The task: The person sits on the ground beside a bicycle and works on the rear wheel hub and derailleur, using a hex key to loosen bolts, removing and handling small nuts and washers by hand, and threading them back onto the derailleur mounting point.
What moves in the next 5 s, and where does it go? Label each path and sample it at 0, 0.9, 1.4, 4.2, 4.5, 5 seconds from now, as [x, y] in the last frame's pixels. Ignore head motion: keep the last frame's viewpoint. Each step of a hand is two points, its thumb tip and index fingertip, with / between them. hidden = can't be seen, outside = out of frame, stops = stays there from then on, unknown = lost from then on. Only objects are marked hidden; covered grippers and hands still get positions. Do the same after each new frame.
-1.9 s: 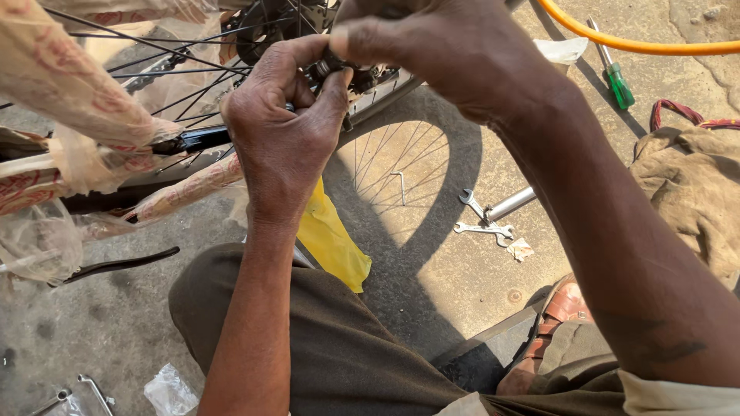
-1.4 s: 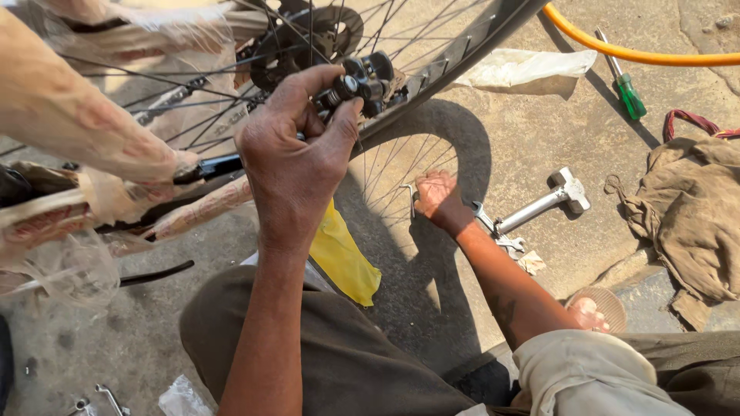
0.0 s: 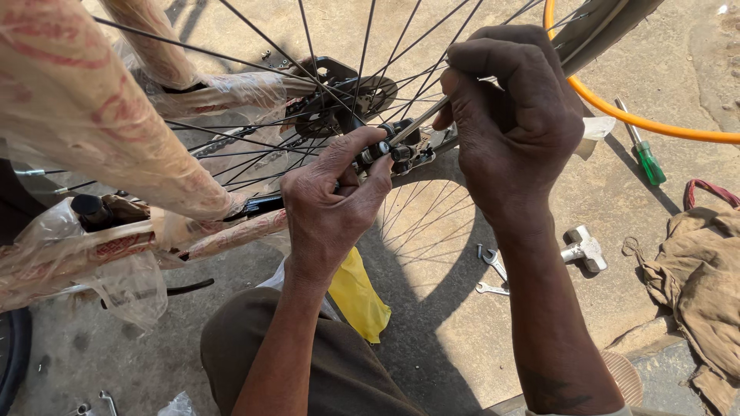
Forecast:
silver L-shaped hex key: [420, 120] [417, 130] [424, 127] [506, 147] [502, 168] [493, 206]
black disc brake caliper: [393, 144] [398, 147] [403, 147] [408, 148] [404, 153] [415, 154]
left hand: [387, 162]/[377, 127] [388, 164]/[378, 130] [388, 162]/[381, 131] [389, 162]/[382, 142] [382, 169]/[376, 149] [389, 173]/[382, 152]
right hand: [449, 69]/[456, 63] [443, 77]/[453, 63] [459, 80]/[448, 91] [515, 148]/[515, 144] [446, 193]/[445, 182] [461, 168]/[453, 153]

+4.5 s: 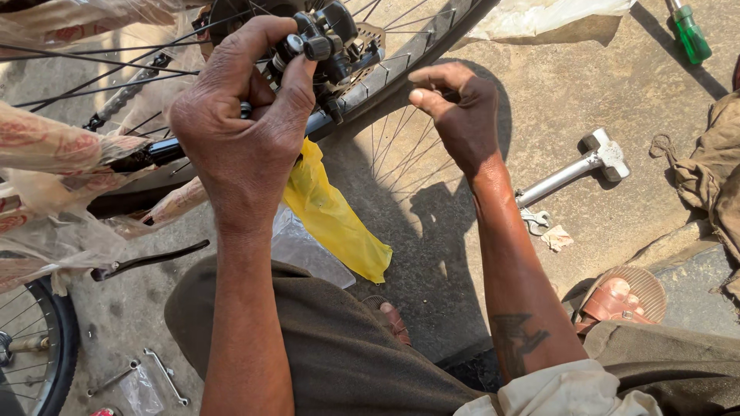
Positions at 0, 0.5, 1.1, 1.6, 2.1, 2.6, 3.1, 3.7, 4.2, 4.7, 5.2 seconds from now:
silver L-shaped hex key: [474, 53] [461, 101] [444, 170] hidden hidden hidden hidden hidden hidden hidden hidden
black disc brake caliper: [325, 39] [338, 38] [335, 91] [330, 113] [324, 69] [321, 60] [316, 61] stops
small silver spacer nut: hidden hidden hidden [375, 127] [359, 141] [359, 137] [356, 141] stops
left hand: [303, 64]/[287, 37] [309, 68]/[291, 38] [329, 175]/[344, 166] [336, 119]/[372, 87] [301, 132]/[347, 84] [298, 131]/[341, 72] [293, 132]/[337, 70] [288, 133]/[336, 67] stops
right hand: [417, 99]/[414, 87] [402, 49]/[393, 31] [427, 64]/[419, 58] [385, 111]/[369, 111] [354, 145]/[345, 126] [364, 134]/[356, 129] [366, 133]/[357, 123] [367, 138]/[360, 135] [375, 139]/[363, 128] [371, 131]/[364, 126] [356, 136]/[345, 128]

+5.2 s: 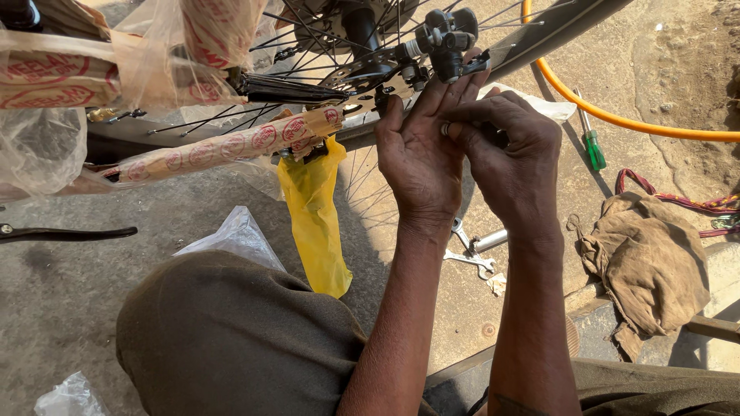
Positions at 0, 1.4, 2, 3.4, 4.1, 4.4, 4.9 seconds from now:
left hand: [382, 101]/[455, 59] [390, 105]/[453, 67] [395, 101]/[459, 68] [395, 91]/[461, 51] [432, 77]/[462, 55] [443, 75]/[461, 71] [439, 83]/[442, 69]
right hand: [454, 126]/[450, 115] [451, 132]/[467, 83] [459, 136]/[479, 88] [467, 125]/[465, 114] [513, 102]/[505, 86] [507, 89]/[498, 74] [490, 87]/[491, 77]

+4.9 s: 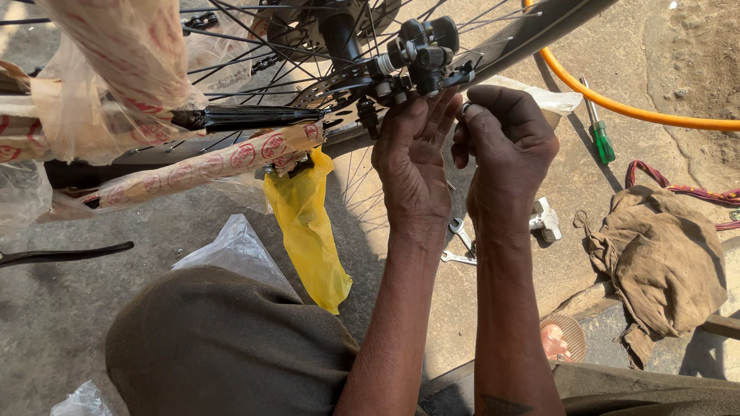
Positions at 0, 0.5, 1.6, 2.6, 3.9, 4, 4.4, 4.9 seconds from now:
black disc brake caliper: [425, 52] [405, 62] [400, 62] [425, 49] [439, 55] [439, 55] [438, 57] [447, 56]
silver mounting bolt: hidden hidden hidden [494, 69] [476, 49] [476, 46] [474, 48] hidden
left hand: [414, 107]/[420, 88] [379, 110]/[425, 83] [400, 178]/[401, 165] [482, 95]/[494, 86] [482, 97]/[487, 71] [483, 97]/[487, 72] [479, 94]/[491, 72] [485, 99]/[492, 79]
right hand: [471, 107]/[472, 96] [429, 139]/[424, 116] [443, 206]/[443, 200] [520, 71]/[517, 55] [492, 51]/[502, 36] [491, 49]/[501, 34] [491, 54]/[500, 37] [493, 49]/[488, 33]

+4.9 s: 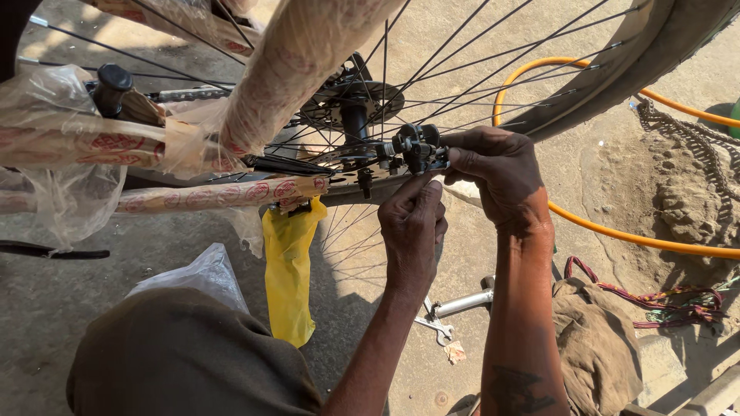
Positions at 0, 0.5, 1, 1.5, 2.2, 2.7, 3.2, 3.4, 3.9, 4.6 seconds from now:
black disc brake caliper: [420, 148] [428, 142] [442, 134] [444, 134] [447, 137] [444, 137] [449, 135] [451, 131] [449, 128] [455, 123]
small silver spacer nut: hidden hidden hidden [404, 202] [404, 167] hidden hidden hidden hidden hidden
left hand: [441, 185]/[448, 171] [439, 182]/[452, 170] [429, 189]/[435, 170] [409, 203]/[414, 184] [406, 179]/[411, 170] [415, 177]/[413, 168] [413, 173]/[418, 168] [412, 174]/[416, 169] [413, 172]/[413, 167] [419, 168]/[419, 161]
right hand: [450, 152]/[449, 141] [450, 146]/[446, 142] [436, 138]/[427, 128] [432, 146]/[421, 126] [451, 146]/[429, 123] [440, 147]/[425, 123] [449, 145]/[426, 120] [446, 145]/[422, 122] [436, 143]/[419, 130] [439, 136]/[421, 122]

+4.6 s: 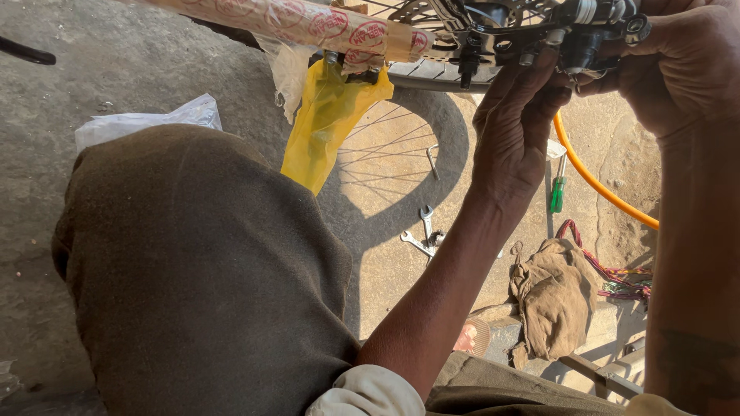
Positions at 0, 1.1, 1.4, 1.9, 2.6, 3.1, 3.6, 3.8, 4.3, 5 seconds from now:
black disc brake caliper: [591, 32] [600, 36] [600, 40] [591, 49] [584, 58] [586, 56] [583, 51] [578, 53] [575, 54] [595, 50]
small silver spacer nut: hidden hidden hidden hidden [507, 98] [523, 76] [494, 108] [491, 111] hidden hidden
left hand: [545, 73]/[544, 66] [548, 70]/[551, 61] [549, 69]/[557, 69] [540, 76]/[546, 79] [506, 97]/[513, 70] [516, 83]/[522, 67] [498, 79]/[514, 64] [496, 79]/[510, 66] [502, 85]/[507, 69] [556, 77]/[551, 72]
right hand: [606, 38]/[586, 11] [619, 47]/[603, 19] [600, 48]/[599, 31] [609, 68]/[603, 38] [620, 73]/[638, 53] [623, 72]/[630, 48] [619, 65]/[626, 37] [612, 63]/[626, 39] [606, 60]/[625, 29] [616, 58]/[607, 51]

